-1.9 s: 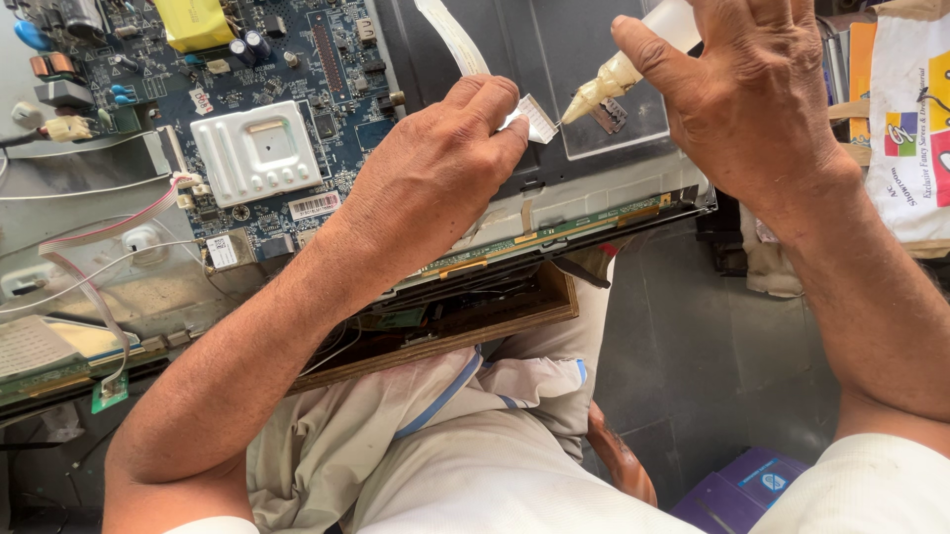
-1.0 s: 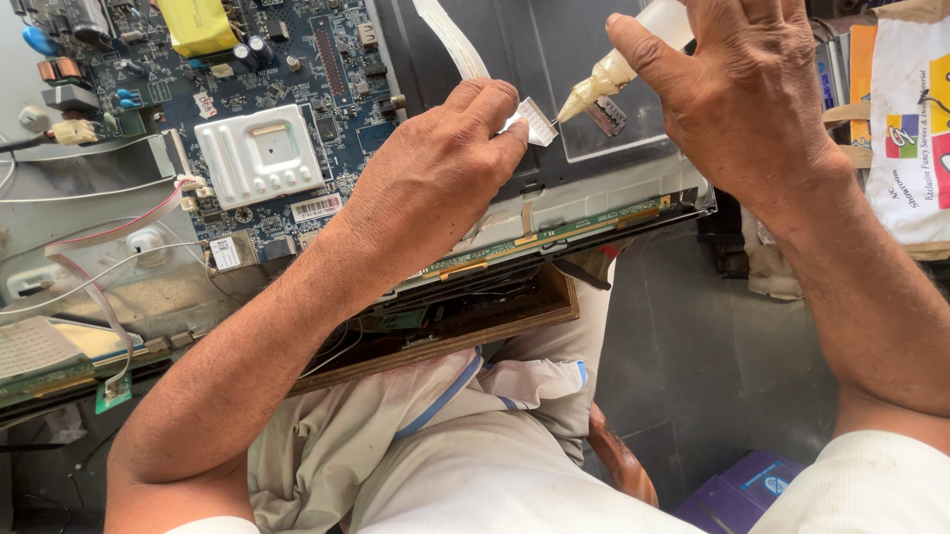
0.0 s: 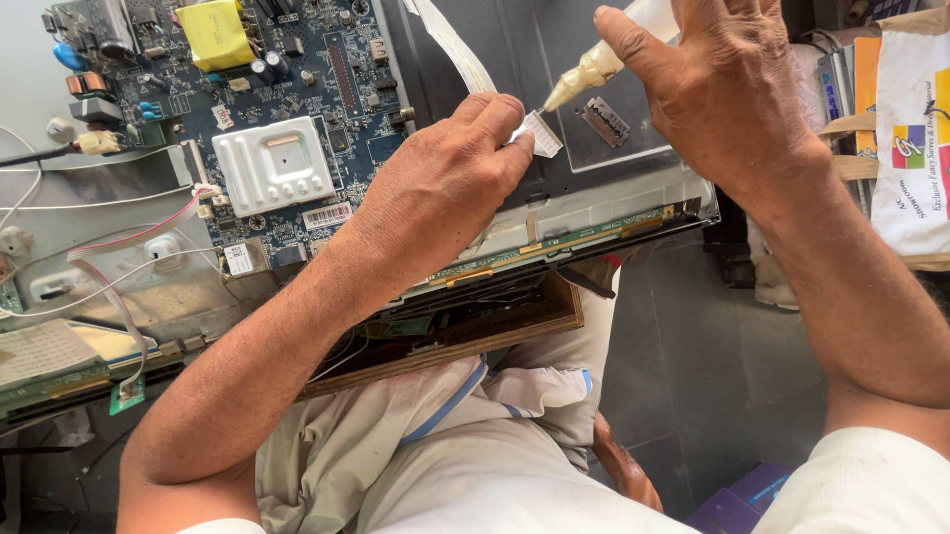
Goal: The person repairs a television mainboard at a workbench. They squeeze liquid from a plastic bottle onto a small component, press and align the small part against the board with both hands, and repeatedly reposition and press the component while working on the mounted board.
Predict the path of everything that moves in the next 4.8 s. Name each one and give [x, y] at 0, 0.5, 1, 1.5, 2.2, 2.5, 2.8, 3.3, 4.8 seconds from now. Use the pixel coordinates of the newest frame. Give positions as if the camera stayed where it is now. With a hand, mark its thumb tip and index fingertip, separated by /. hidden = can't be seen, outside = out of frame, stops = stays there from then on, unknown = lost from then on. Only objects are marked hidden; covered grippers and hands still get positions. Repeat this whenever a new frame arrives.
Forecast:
white flat ribbon cable: [478, 77] [504, 109] [527, 137] [549, 163] [479, 88] [473, 81] stops
white cloth with blue stripe: [407, 415] [407, 415] [407, 415] [400, 433] [533, 374] [525, 347] [522, 327] [537, 336] [506, 356]

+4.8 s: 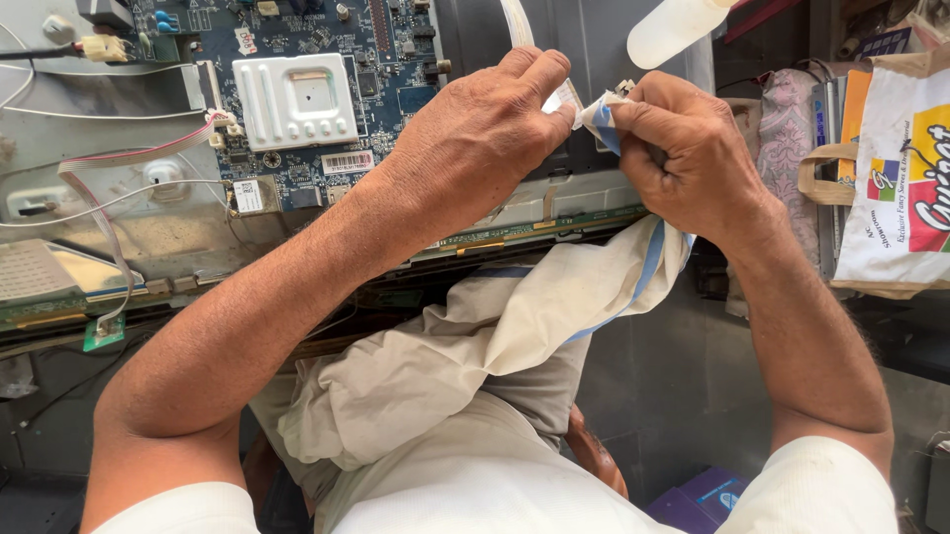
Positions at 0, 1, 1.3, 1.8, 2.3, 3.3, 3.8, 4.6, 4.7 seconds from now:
white flat ribbon cable: [521, 37] [535, 30] [536, 31] [534, 32] [532, 34] [561, 108] [530, 55] [525, 48] [524, 46]
white cloth with blue stripe: [520, 323] [517, 324] [513, 322] [510, 319] [510, 324] [487, 358] [497, 344] [500, 332] [500, 333]
left hand: [523, 129]/[551, 104] [535, 130]/[556, 103] [534, 129]/[553, 103] [536, 128]/[557, 98] [536, 133]/[555, 104] stops
right hand: [631, 135]/[611, 114] [615, 128]/[599, 109] [613, 129]/[602, 116] [607, 121]/[599, 107] [608, 133]/[596, 120] [613, 149]/[597, 136] [635, 126]/[621, 111] [618, 156]/[605, 132] [622, 151]/[608, 123]

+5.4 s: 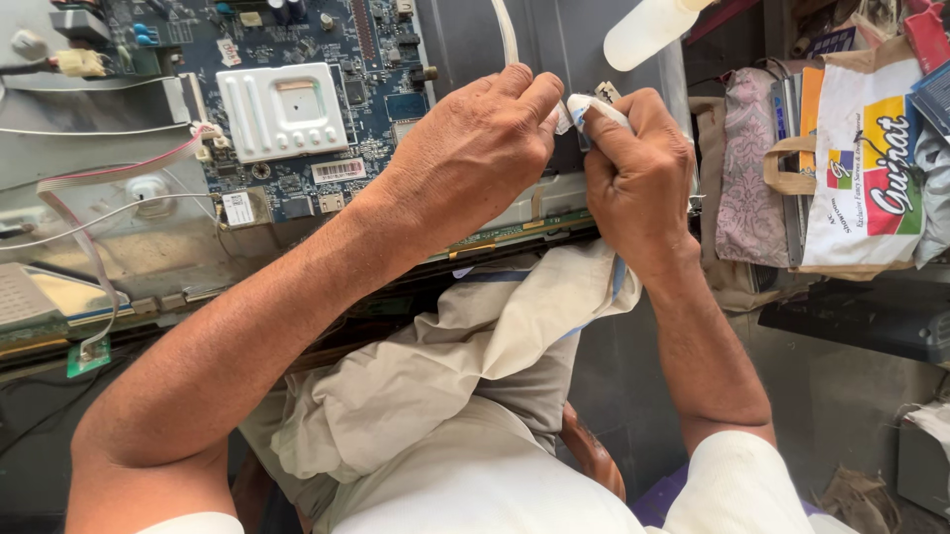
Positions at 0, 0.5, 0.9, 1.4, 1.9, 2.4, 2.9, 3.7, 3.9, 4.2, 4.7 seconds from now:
white flat ribbon cable: [511, 49] [512, 52] [513, 46] [511, 54] [554, 124] stops
white cloth with blue stripe: [502, 331] [504, 331] [504, 333] [494, 348] [468, 384] [448, 383] stops
smartphone: [462, 273] [462, 273] [462, 273] [462, 273] [462, 273] [462, 273] [482, 264] [455, 268] [454, 262] [469, 265] [450, 265]
left hand: [528, 136]/[538, 107] [524, 134]/[536, 106] [528, 128]/[531, 110] [516, 145]/[526, 126] [523, 278]/[547, 248] [438, 290]/[463, 258] [474, 262]/[463, 263] [403, 251]/[411, 241] [411, 251]/[418, 246] [433, 267]/[461, 238] [460, 291]/[455, 256]
right hand: [598, 138]/[584, 116] [593, 132]/[577, 106] [592, 126]/[575, 102] [601, 116]/[586, 81] [612, 293]/[604, 287] [516, 382]/[512, 362] [515, 370]/[513, 354] [509, 384]/[507, 369] stops

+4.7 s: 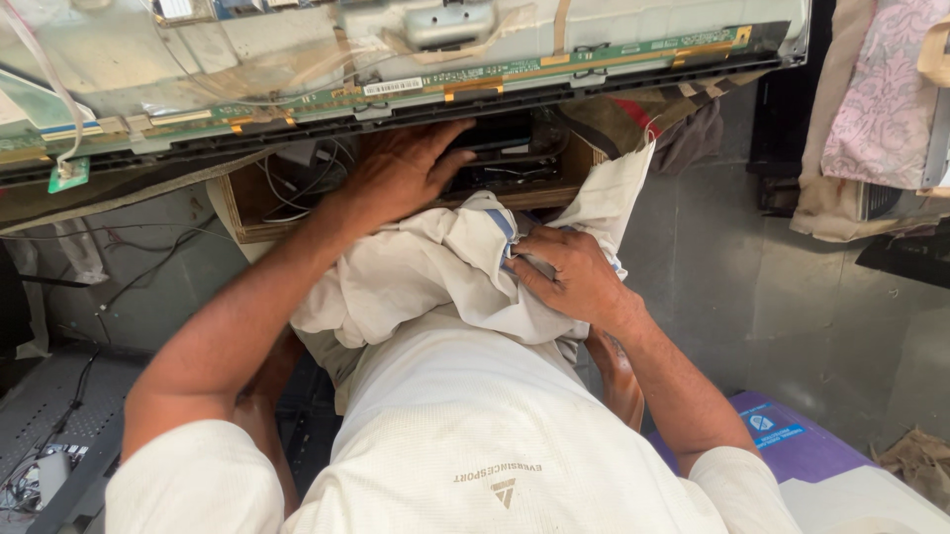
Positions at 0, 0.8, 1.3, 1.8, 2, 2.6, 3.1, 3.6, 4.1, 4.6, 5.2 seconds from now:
white cloth with blue stripe: [453, 267] [489, 287] [495, 289] [497, 294] [497, 290] [487, 261] [483, 251] [457, 249] [479, 241] stops
left hand: [472, 160]/[472, 119] [511, 272]/[515, 254] [510, 273]/[513, 258] [505, 271]/[509, 253] [506, 269]/[507, 251] [424, 179]/[432, 153] outside outside outside outside outside
right hand: [514, 267]/[511, 253] [550, 150]/[517, 115] [533, 131]/[495, 103] [531, 122]/[522, 114] [529, 130]/[505, 114] [608, 163]/[603, 122] [655, 142]/[651, 110] [555, 200]/[537, 167] outside outside outside

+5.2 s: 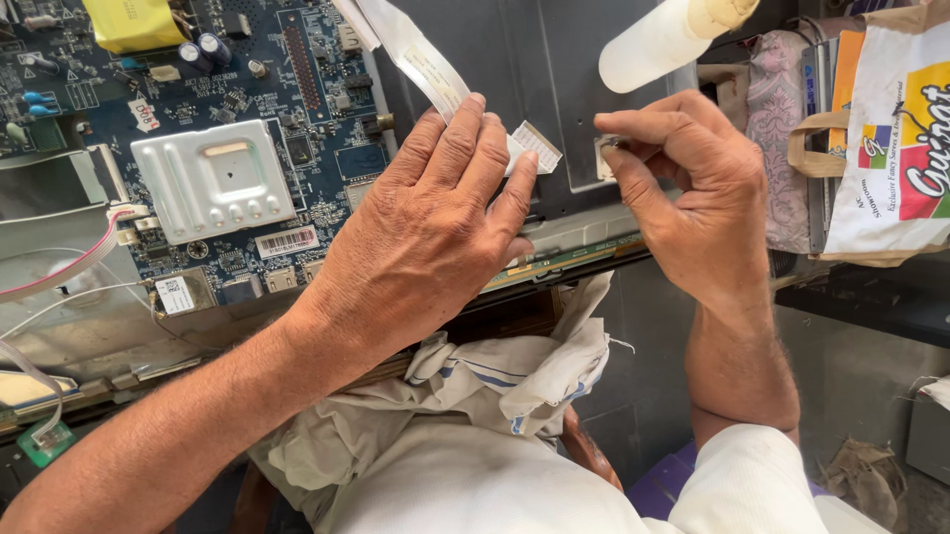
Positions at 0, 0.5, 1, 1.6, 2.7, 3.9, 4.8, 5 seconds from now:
double-edged razor blade: [609, 154] [600, 148] [600, 159] [603, 161] [589, 166] stops
left hand: [523, 245]/[523, 157] [514, 243]/[521, 153] [514, 248]/[519, 148] [520, 254]/[528, 156] [516, 251]/[524, 154] [509, 245]/[528, 160] stops
right hand: [606, 154]/[605, 122] [587, 152]/[580, 133] [579, 160]/[579, 119] [581, 161]/[583, 144] [570, 161]/[572, 159] [567, 160]/[569, 157] stops

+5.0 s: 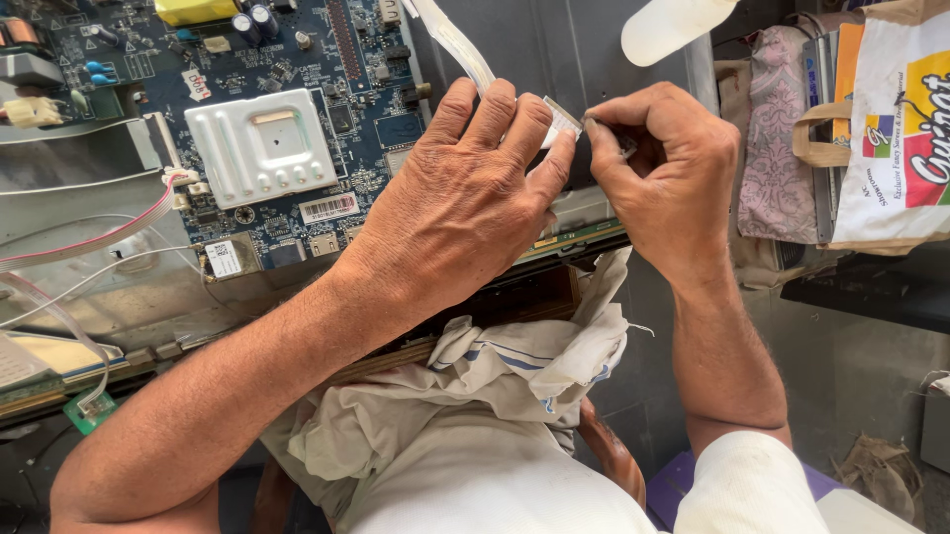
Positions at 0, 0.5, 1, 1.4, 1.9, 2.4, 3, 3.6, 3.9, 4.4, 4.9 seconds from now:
white flat ribbon cable: [473, 65] [476, 66] [476, 67] [480, 68] [481, 67] [484, 66] [491, 64] [492, 62] [491, 60] [493, 54] [495, 53]
double-edged razor blade: [612, 135] [612, 132] [611, 131] [609, 133] [607, 130] [607, 127] [592, 118] [585, 120] [582, 116] [585, 106] [580, 105]
left hand: [536, 205]/[555, 120] [536, 205]/[555, 120] [534, 202]/[555, 119] [534, 204]/[555, 119] [534, 199]/[552, 117] [534, 203]/[545, 116] [536, 201]/[547, 116] [532, 199]/[546, 114] [531, 196]/[546, 114] [532, 200]/[549, 111] [515, 182]/[534, 123]

